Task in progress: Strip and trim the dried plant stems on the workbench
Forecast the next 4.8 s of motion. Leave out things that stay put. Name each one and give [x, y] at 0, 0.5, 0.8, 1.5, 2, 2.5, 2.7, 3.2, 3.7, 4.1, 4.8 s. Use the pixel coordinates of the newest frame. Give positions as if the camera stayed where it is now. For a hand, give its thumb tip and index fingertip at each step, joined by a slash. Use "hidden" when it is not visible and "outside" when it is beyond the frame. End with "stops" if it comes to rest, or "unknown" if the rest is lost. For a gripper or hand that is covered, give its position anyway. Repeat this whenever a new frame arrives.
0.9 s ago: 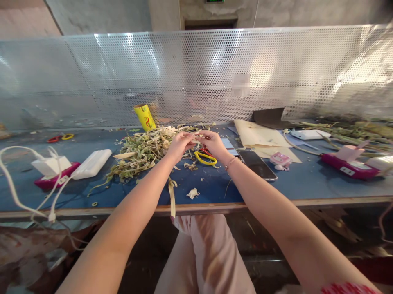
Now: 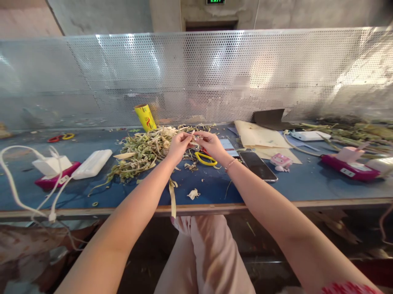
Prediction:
left hand: [194, 136]/[191, 138] [193, 135]/[191, 138] [193, 137]/[192, 138] [194, 137]/[193, 139] [192, 138]/[193, 137] [197, 142]/[197, 135] [198, 142]/[197, 136] [195, 142]/[195, 137] [193, 140]/[193, 133] [196, 142]/[195, 136] [199, 144]/[194, 139]
right hand: [194, 139]/[192, 136] [194, 140]/[191, 141] [193, 143]/[190, 139] [194, 143]/[198, 142] [195, 138]/[198, 140] [198, 137]/[202, 138] [198, 139]/[202, 139] [196, 140]/[199, 137] [201, 130]/[199, 132] [201, 130]/[202, 137] [203, 133]/[203, 136]

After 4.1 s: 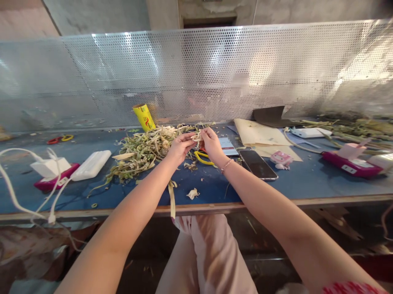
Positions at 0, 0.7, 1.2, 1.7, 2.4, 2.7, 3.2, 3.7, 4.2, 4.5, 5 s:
pale dried plant stem: [198, 138] [199, 139] [199, 139] [192, 139] [193, 135] [190, 135] [195, 135] [195, 134] [200, 136] [197, 137] [195, 140]
left hand: [195, 142]/[194, 135] [198, 144]/[193, 139] [196, 138]/[194, 138] [188, 135]/[187, 138] [185, 131]/[184, 135] unknown
right hand: [200, 130]/[201, 136] [202, 132]/[202, 135] [202, 132]/[201, 136] [195, 137]/[194, 140] [200, 131]/[201, 134] [195, 134]/[197, 136] [202, 127]/[205, 131] [202, 128]/[205, 131] [207, 126]/[209, 131] [202, 130]/[203, 133] [196, 132]/[200, 138]

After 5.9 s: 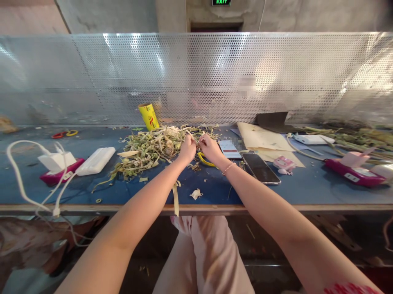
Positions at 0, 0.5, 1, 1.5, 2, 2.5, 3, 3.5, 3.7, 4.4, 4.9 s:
pale dried plant stem: [197, 142] [198, 137] [199, 137] [203, 138] [202, 136] [202, 134] [199, 133] [198, 138] [200, 137] [203, 137] [198, 139]
left hand: [194, 142]/[193, 142] [197, 134]/[197, 138] [197, 135]/[197, 139] [201, 137]/[203, 139] [199, 138]/[199, 137] [198, 137]/[195, 136] [196, 136]/[189, 134] [196, 139]/[195, 139] [197, 141]/[201, 137] [201, 138]/[200, 138] [192, 133]/[192, 134]
right hand: [200, 143]/[200, 143] [199, 135]/[201, 138] [200, 135]/[202, 138] [203, 133]/[202, 135] [203, 136]/[200, 136] [208, 131]/[210, 130] [203, 135]/[206, 130] [197, 140]/[201, 139] [200, 136]/[204, 138] [204, 134]/[205, 133] [200, 141]/[194, 138]

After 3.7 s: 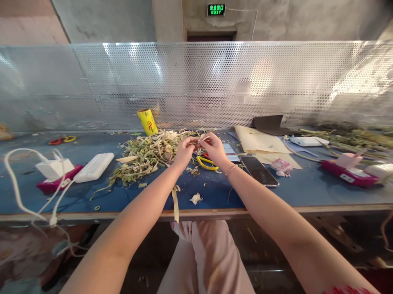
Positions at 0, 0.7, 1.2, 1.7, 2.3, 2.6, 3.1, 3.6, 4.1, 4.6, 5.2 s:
left hand: [196, 146]/[200, 142] [200, 142]/[199, 143] [191, 138]/[192, 139] [196, 140]/[194, 140] [201, 142]/[199, 142] [199, 141]/[197, 143] [201, 145]/[199, 145] [201, 147]/[198, 146] [199, 141]/[199, 145] stops
right hand: [199, 141]/[203, 142] [203, 139]/[204, 138] [199, 146]/[193, 142] [200, 141]/[199, 142] [200, 138]/[205, 140] [203, 137]/[203, 137] [200, 138]/[202, 145] [198, 143]/[204, 143] [200, 143]/[202, 140] [201, 139]/[198, 143] [198, 143]/[201, 143]

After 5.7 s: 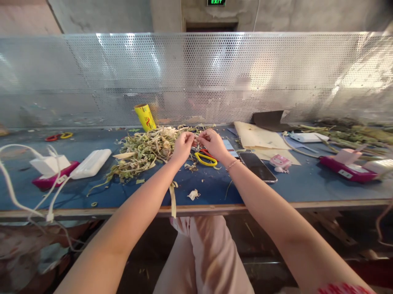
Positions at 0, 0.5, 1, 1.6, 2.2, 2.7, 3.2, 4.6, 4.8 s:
right hand: [196, 138]/[200, 139] [198, 135]/[202, 137] [196, 138]/[200, 139] [197, 137]/[201, 138] [197, 138]/[201, 139] [202, 132]/[201, 137] [201, 133]/[200, 138] [199, 135]/[199, 138] [205, 131]/[205, 135]

